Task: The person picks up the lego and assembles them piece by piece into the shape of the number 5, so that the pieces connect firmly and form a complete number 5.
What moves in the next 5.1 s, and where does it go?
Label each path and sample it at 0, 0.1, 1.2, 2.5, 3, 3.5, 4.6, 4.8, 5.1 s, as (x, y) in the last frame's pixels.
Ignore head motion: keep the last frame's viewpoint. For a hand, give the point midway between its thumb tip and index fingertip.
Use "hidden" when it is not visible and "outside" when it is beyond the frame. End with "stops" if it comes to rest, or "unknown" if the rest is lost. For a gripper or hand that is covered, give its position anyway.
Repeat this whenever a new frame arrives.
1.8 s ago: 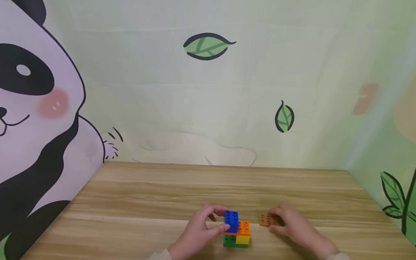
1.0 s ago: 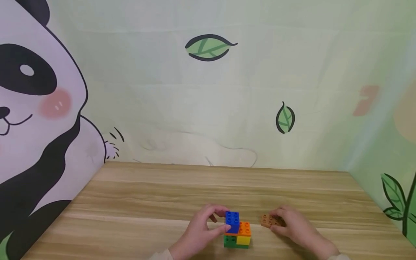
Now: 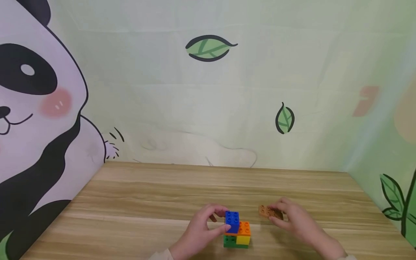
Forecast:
brown flat lego plate: (268, 212) (268, 212) (253, 208) (240, 216) stops
right hand: (260, 207) (260, 207) (245, 203) (231, 209) stops

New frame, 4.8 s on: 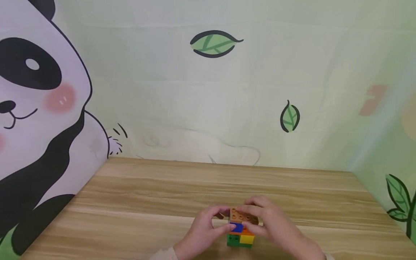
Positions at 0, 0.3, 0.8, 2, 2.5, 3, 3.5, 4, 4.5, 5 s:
brown flat lego plate: (243, 217) (243, 216) (244, 215) (244, 216) (243, 216) (243, 214) (241, 211) (240, 209) (238, 206) (239, 203)
left hand: (231, 211) (231, 210) (231, 210) (231, 210) (231, 209) (230, 208) (229, 206) (227, 204) (226, 201) (227, 197)
right hand: (233, 210) (233, 210) (236, 208) (246, 221) (245, 225) (245, 224) (244, 224) (243, 223) (242, 219) (243, 216)

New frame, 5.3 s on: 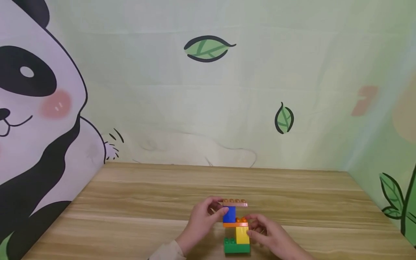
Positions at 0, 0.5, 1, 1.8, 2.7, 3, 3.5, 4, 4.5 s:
brown flat lego plate: (235, 203) (234, 202) (233, 203) (232, 207) (232, 210) (232, 212) (232, 214) (231, 215) (230, 217)
multicolored lego stack: (236, 230) (235, 229) (234, 229) (234, 232) (232, 233) (232, 235) stops
left hand: (223, 198) (223, 196) (222, 197) (221, 202) (221, 204) (221, 205) (221, 207) stops
right hand: (240, 217) (238, 216) (238, 217) (237, 219) (236, 222) stops

